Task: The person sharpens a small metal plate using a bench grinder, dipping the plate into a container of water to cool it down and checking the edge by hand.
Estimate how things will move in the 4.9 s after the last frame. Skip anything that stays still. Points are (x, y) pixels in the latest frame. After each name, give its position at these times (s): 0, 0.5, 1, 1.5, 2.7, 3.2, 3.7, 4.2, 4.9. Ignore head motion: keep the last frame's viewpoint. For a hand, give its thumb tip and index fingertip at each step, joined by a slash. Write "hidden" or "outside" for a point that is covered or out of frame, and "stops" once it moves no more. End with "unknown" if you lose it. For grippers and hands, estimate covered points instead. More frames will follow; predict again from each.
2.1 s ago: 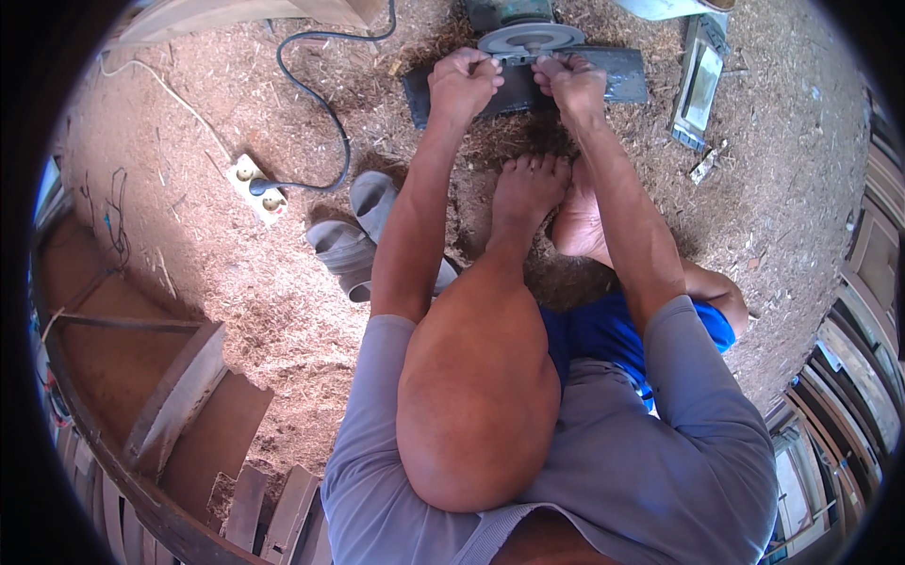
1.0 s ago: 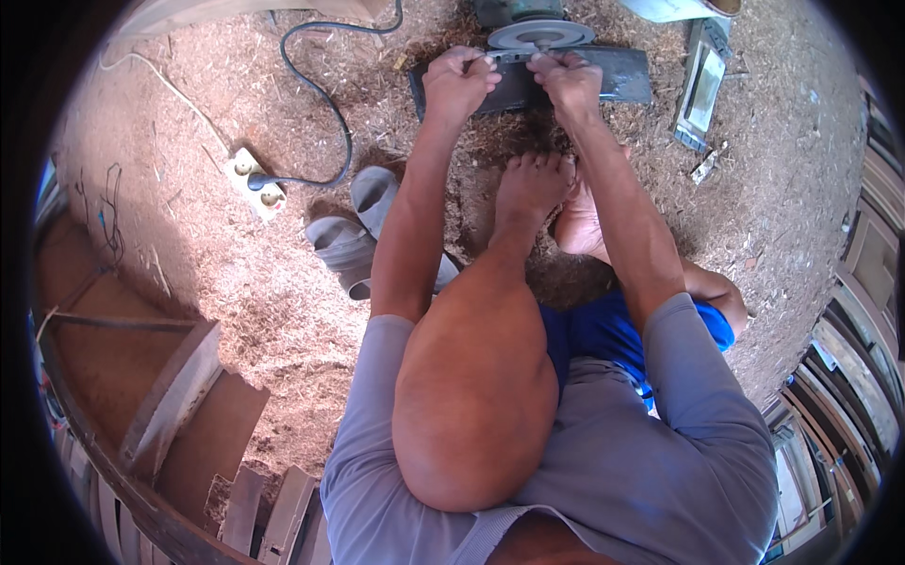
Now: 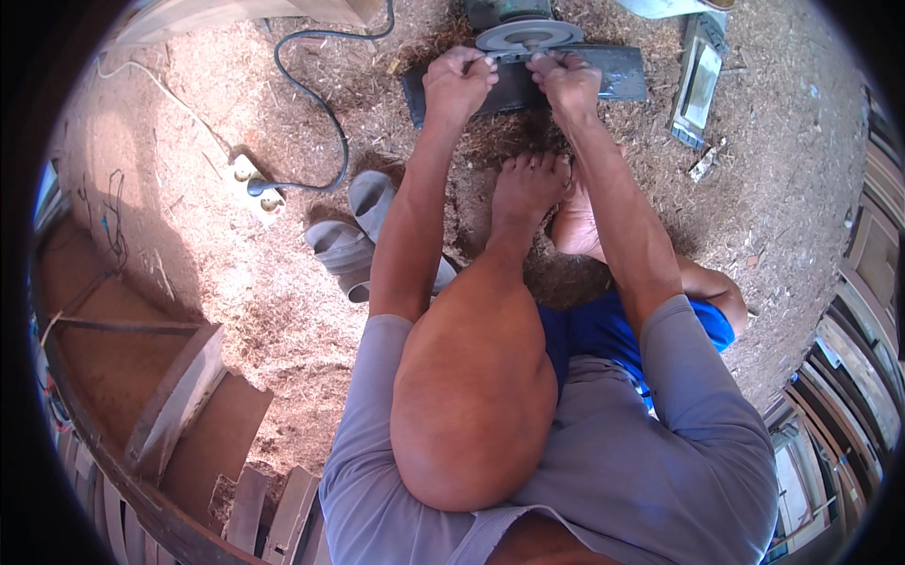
small slotted metal blade plate: (512, 58) (501, 57) (500, 58) (501, 58) (502, 57) (492, 59) (606, 99) (730, 189) (712, 209)
left hand: (485, 60)/(485, 61) (476, 60)/(477, 63) (472, 62)/(474, 62) (471, 62)/(472, 63) (475, 62)/(476, 61) (466, 65)/(466, 65) (548, 96)/(548, 84) (669, 169)/(668, 153) (694, 157)/(701, 149)
right hand: (534, 56)/(536, 58) (525, 56)/(528, 59) (522, 59)/(525, 60) (521, 58)/(525, 60) (525, 58)/(529, 59) (518, 66)/(521, 66) (661, 136)/(652, 114) (774, 237)/(768, 221) (724, 286)/(735, 266)

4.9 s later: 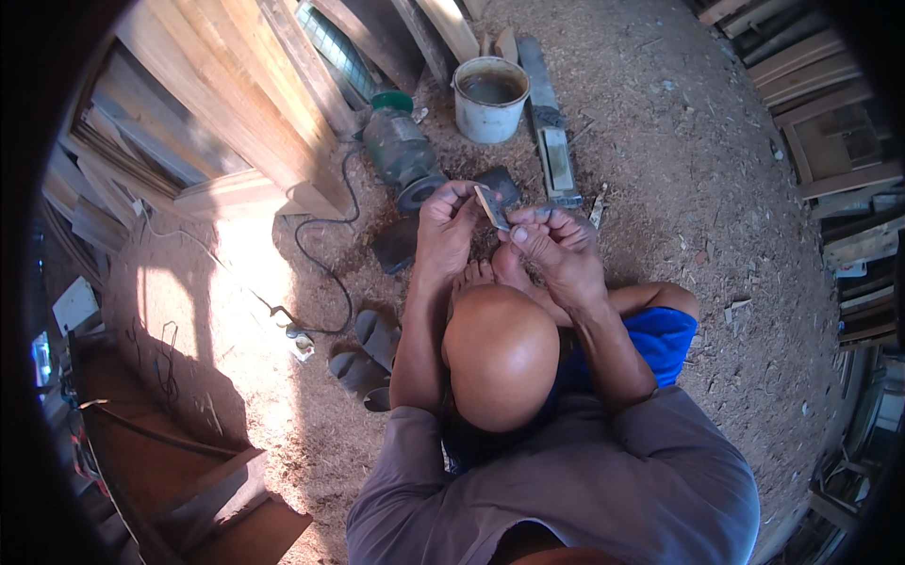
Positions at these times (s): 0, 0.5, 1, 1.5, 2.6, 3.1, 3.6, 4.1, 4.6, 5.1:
small slotted metal blade plate: (492, 208) (496, 208) (493, 209) (494, 217) (479, 229) (478, 230) (480, 232) (481, 219) (487, 217) (530, 201)
left hand: (479, 194)/(484, 188) (485, 198)/(492, 196) (482, 198)/(487, 193) (480, 205)/(483, 188) (460, 225)/(492, 207) (445, 212)/(483, 202) (446, 211)/(482, 201) (476, 239)/(505, 219) (477, 234)/(508, 208) (506, 217)/(498, 215)
right hand: (516, 233)/(514, 219) (518, 226)/(516, 215) (517, 222)/(513, 215) (507, 235)/(501, 227) (500, 242)/(490, 231) (501, 241)/(492, 236) (504, 243)/(495, 238) (498, 234)/(492, 227) (505, 231)/(500, 223) (520, 209)/(521, 211)

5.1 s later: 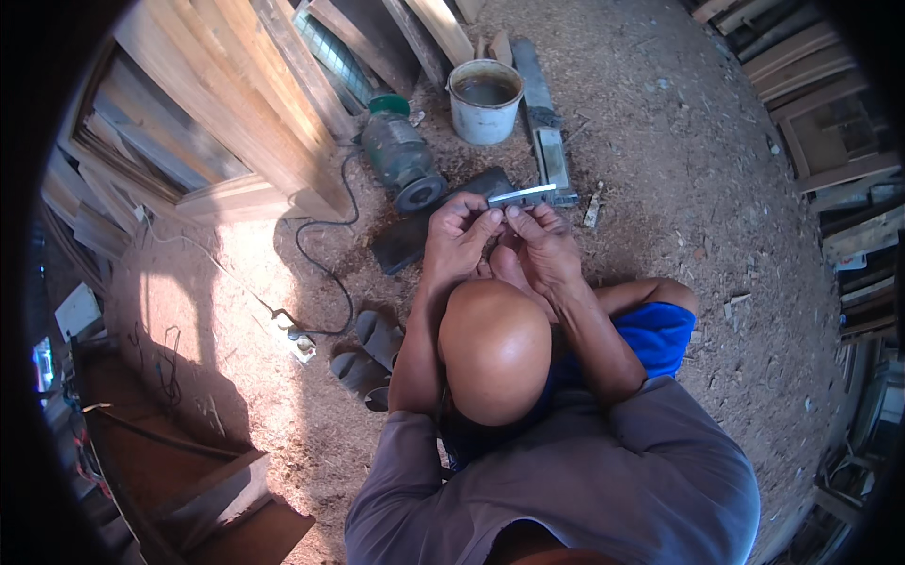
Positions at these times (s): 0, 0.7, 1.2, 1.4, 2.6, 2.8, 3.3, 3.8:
small slotted metal blade plate: (522, 198) (509, 200) (520, 201) (519, 203) (512, 201) (512, 202) (511, 207) (503, 186)
left hand: (499, 215)/(492, 213) (485, 218)/(481, 217) (490, 225)/(492, 214) (498, 233)/(499, 210) (522, 218)/(523, 199) (522, 218)/(524, 199) (498, 202)/(496, 203) (469, 207)/(483, 212)
right hand: (512, 206)/(514, 208) (538, 196)/(530, 204) (547, 196)/(546, 195) (549, 194)/(545, 196) (521, 194)/(509, 196) (521, 195)/(510, 197) (530, 196)/(520, 201) (519, 175)/(521, 180)

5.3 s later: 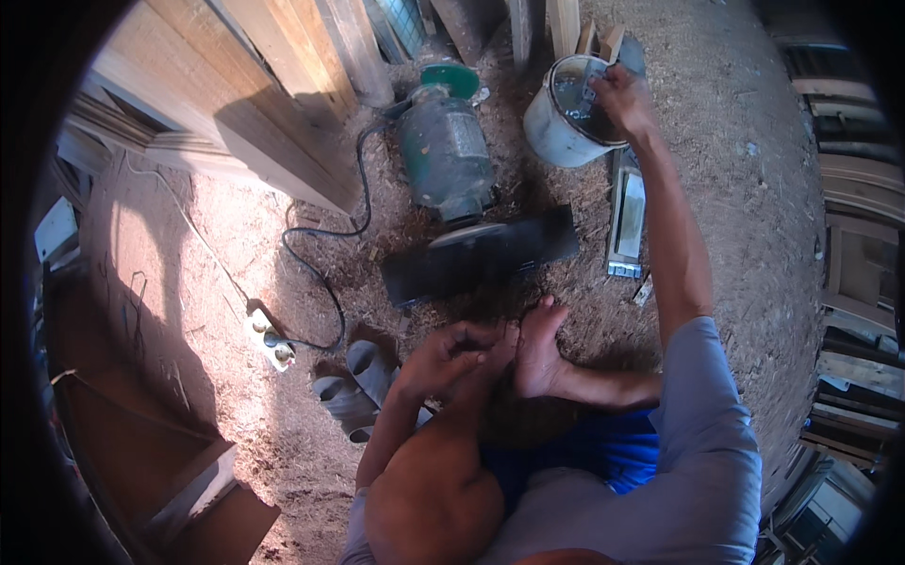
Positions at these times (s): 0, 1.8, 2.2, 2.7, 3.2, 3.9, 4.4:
small slotted metal blade plate: (587, 96) (470, 238) (470, 236) (470, 235) (473, 235) (466, 236) (473, 232)
left hand: (480, 356)/(490, 337) (450, 247)/(446, 244) (449, 245)/(448, 243) (452, 241)/(450, 239) (454, 239)/(454, 236) (445, 240)/(446, 238) (453, 239)/(454, 237)
right hand: (585, 83)/(594, 85) (489, 241)/(492, 235) (488, 237)/(492, 234) stops

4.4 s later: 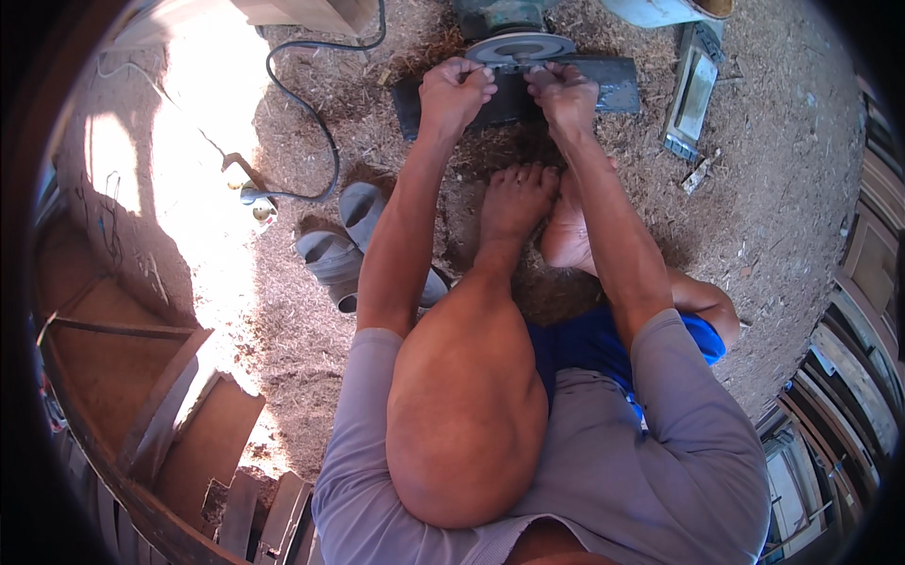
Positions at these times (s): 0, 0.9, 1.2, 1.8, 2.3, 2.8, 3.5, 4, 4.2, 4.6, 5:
left hand: (486, 70)/(486, 70) (475, 71)/(476, 71) (474, 71)/(473, 72) (472, 71)/(470, 72) (480, 70)/(478, 71) (484, 70)/(480, 70) (471, 72)/(470, 71) (470, 72)/(467, 73) (475, 72)/(472, 70) stops

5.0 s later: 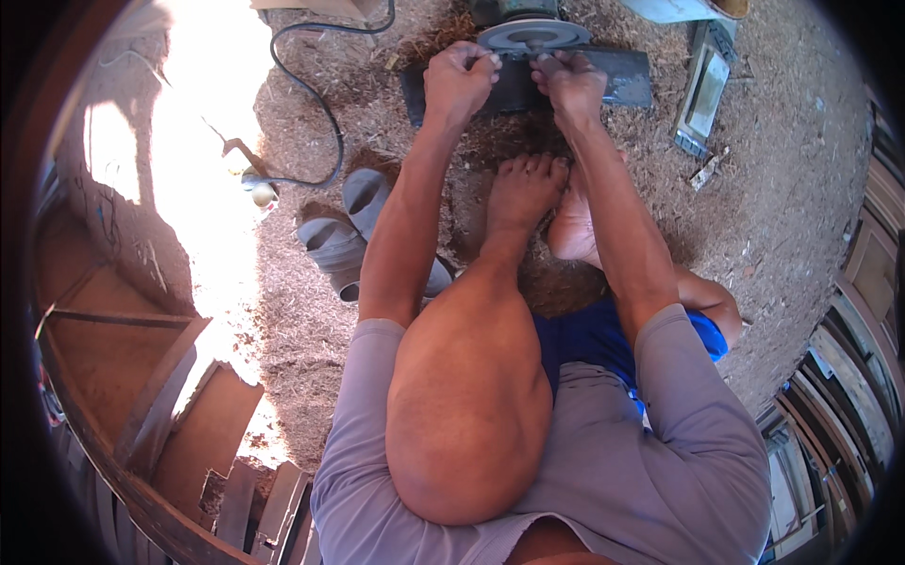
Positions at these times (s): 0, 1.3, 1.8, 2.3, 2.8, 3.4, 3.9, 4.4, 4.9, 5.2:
small slotted metal blade plate: (515, 54) (559, 153) (593, 174) (580, 163) (581, 169) (565, 187) (560, 188) (557, 193) stops
left hand: (492, 59)/(489, 58) (541, 127)/(549, 112) (583, 148)/(585, 142) (573, 151)/(577, 151) (568, 146)/(573, 146) (542, 168)/(590, 157) (551, 181)/(579, 167) (543, 171)/(574, 167) (538, 171)/(572, 167) (531, 168)/(568, 166)
right hand: (542, 56)/(546, 56) (588, 180)/(586, 162) (617, 199)/(612, 197) unknown

